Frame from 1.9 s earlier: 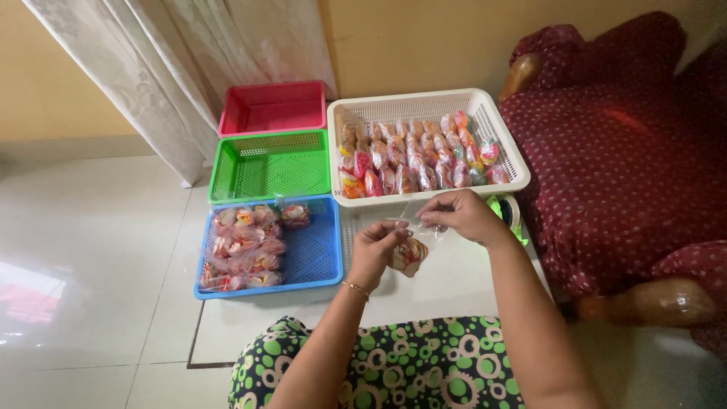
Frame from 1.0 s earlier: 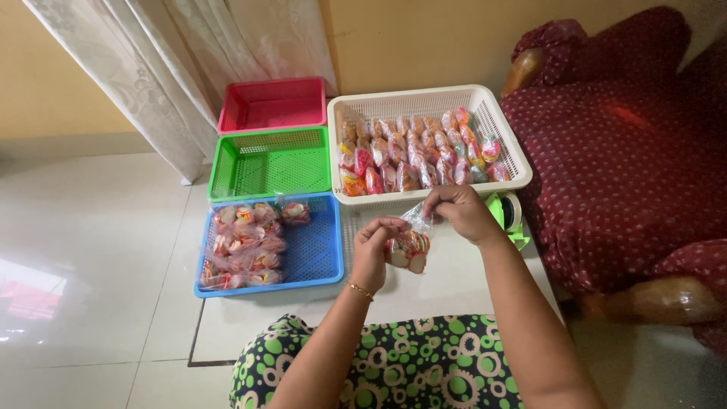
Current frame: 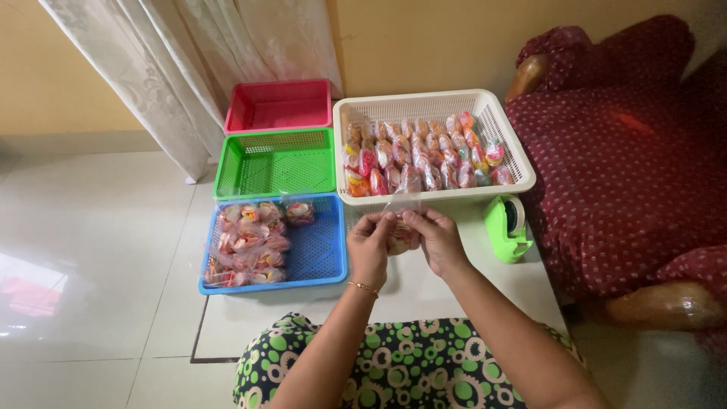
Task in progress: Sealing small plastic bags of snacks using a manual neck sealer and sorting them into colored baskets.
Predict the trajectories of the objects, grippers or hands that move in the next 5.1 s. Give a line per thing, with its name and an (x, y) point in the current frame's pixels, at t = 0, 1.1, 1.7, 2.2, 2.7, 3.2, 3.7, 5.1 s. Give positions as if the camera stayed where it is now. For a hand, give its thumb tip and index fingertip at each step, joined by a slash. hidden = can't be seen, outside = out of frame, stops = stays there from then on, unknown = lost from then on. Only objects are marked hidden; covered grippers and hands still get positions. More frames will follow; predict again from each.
small clear bag of snacks: (402, 229) (399, 246) (396, 252) (401, 244) (398, 239) (404, 239) (404, 243) (411, 233)
left hand: (393, 213)/(393, 216) (392, 203)/(391, 201) (384, 206)/(384, 209) (399, 211)/(396, 212) (403, 215)/(399, 213) (405, 216)/(402, 207) stops
right hand: (400, 210)/(403, 214) (396, 223)/(398, 215) (400, 229)/(400, 226) (409, 223)/(405, 220) (403, 220)/(404, 210) (411, 217)/(414, 207) (415, 221)/(413, 214) (410, 213)/(416, 212)

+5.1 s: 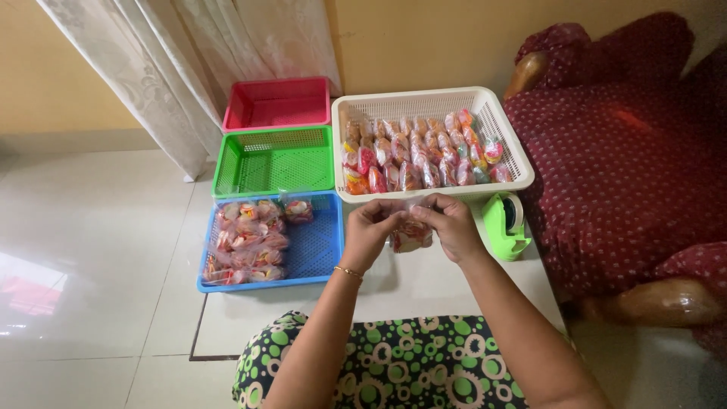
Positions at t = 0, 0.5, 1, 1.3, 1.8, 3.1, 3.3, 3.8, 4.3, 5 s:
small clear bag of snacks: (410, 231) (409, 232) (413, 222) (412, 223) (405, 223) (399, 215) (401, 213) (402, 210) (408, 213) (402, 210)
left hand: (407, 214)/(401, 206) (401, 209)/(398, 209) (420, 226)/(412, 194) (418, 217)/(412, 197) (396, 215)/(399, 200) (381, 206)/(380, 189) (382, 200)/(384, 182) (405, 209)/(399, 200) (420, 216)/(407, 199) (403, 210)/(394, 193)
right hand: (409, 210)/(415, 210) (407, 210)/(409, 203) (419, 205)/(420, 198) (418, 206)/(418, 199) (415, 208)/(416, 201) (404, 211)/(414, 191) (409, 204)/(414, 191) (422, 203)/(418, 189) (431, 199)/(429, 195) (415, 203)/(415, 200)

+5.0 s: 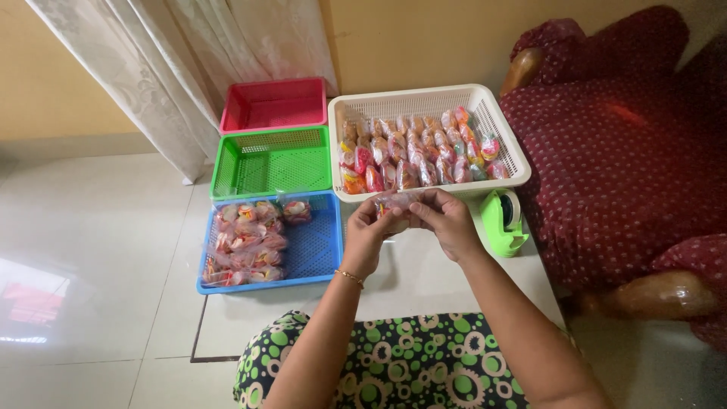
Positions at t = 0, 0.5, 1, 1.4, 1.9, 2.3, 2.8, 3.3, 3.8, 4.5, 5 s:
small clear bag of snacks: (399, 209) (406, 205) (419, 200) (426, 200) (429, 202) (430, 202) (427, 201) (427, 201) (424, 198) stops
left hand: (400, 209)/(391, 192) (405, 206)/(397, 197) (424, 204)/(413, 196) (435, 202)/(424, 196) (434, 204)/(425, 195) (435, 205)/(426, 195) (431, 203)/(423, 196) (430, 203)/(422, 195) (426, 200)/(418, 193) (420, 198)/(410, 192) (426, 200)/(412, 187)
right hand: (411, 202)/(412, 199) (430, 194)/(428, 185) (526, 204)/(530, 201) (514, 229)/(524, 232) (516, 233)/(521, 236) (513, 242)/(521, 246) (516, 245)/(521, 246) (516, 256)/(522, 254) (480, 221)/(475, 200) (433, 207)/(447, 170) (430, 199)/(443, 173)

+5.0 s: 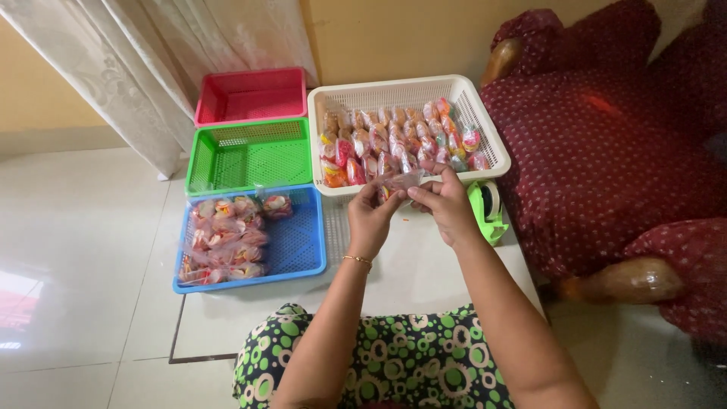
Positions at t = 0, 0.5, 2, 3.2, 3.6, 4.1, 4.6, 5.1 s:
small clear bag of snacks: (401, 186) (400, 186) (396, 182) (394, 185) (410, 170) (473, 141) (458, 164) (458, 163)
left hand: (405, 192)/(392, 179) (403, 194)/(390, 182) (396, 187)/(389, 181) (396, 193)/(387, 187) (415, 179)/(405, 164) (462, 143)/(463, 125) (446, 167)/(448, 156) (448, 174)/(445, 165)
right hand: (410, 191)/(423, 164) (408, 186)/(419, 168) (402, 192)/(407, 184) (395, 198)/(401, 186) (421, 182)/(426, 159) (476, 145)/(491, 131) (457, 160)/(462, 142) (457, 168)/(458, 158)

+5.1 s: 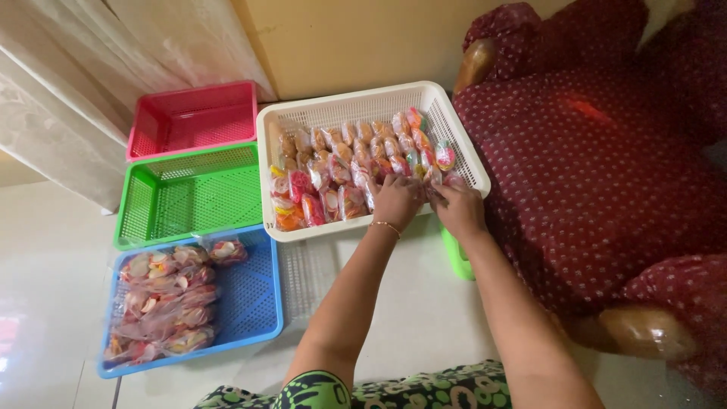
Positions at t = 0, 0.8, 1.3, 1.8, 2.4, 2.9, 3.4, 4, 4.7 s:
small clear bag of snacks: (227, 251) (227, 251) (227, 251) (231, 247) (296, 258) (336, 284) (349, 282) (351, 278) (361, 285)
left hand: (420, 199)/(418, 189) (349, 228)/(349, 212) (213, 246)/(201, 218) (213, 236)/(214, 236) (281, 238)/(276, 236) (334, 250)/(334, 247) (321, 249)/(317, 227) (344, 268)/(342, 250) (362, 276)/(359, 261)
right hand: (429, 195)/(430, 183) (399, 197)/(400, 175) (261, 238)/(250, 225) (243, 229)/(246, 227) (319, 237)/(315, 233) (323, 309)/(323, 274) (344, 292)/(332, 265) (346, 270)/(342, 245) (361, 260)/(360, 246)

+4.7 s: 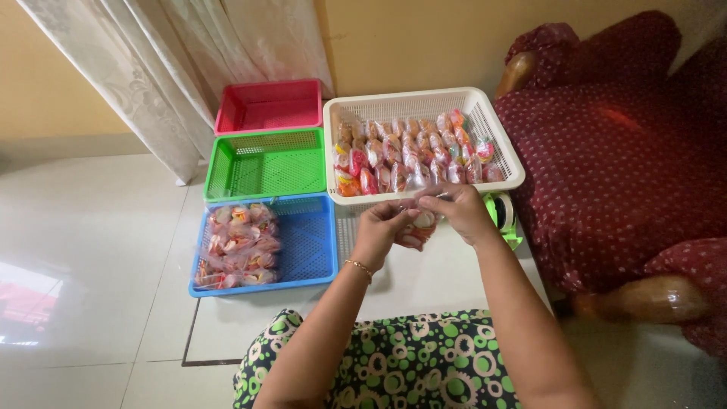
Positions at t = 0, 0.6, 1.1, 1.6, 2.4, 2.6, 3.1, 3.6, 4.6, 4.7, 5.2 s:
small clear bag of snacks: (417, 223) (418, 230) (419, 233) (417, 234) (405, 217) (405, 219) (403, 231) (400, 233) (397, 212) (396, 212) (402, 215)
left hand: (421, 211)/(417, 203) (424, 214)/(425, 200) (408, 206)/(414, 208) (431, 215)/(422, 217) (404, 195)/(401, 201) (399, 198)/(393, 202) (394, 199)/(392, 192) (388, 203)/(390, 195) (397, 202)/(392, 197) (398, 203)/(394, 197) (408, 206)/(403, 195)
right hand: (419, 202)/(419, 192) (431, 199)/(429, 192) (437, 210)/(434, 209) (427, 208)/(424, 202) (405, 199)/(409, 195) (402, 198)/(403, 195) (401, 207)/(399, 202) (404, 207)/(403, 201) (410, 195)/(409, 182) (408, 201)/(405, 195) (412, 199)/(413, 195)

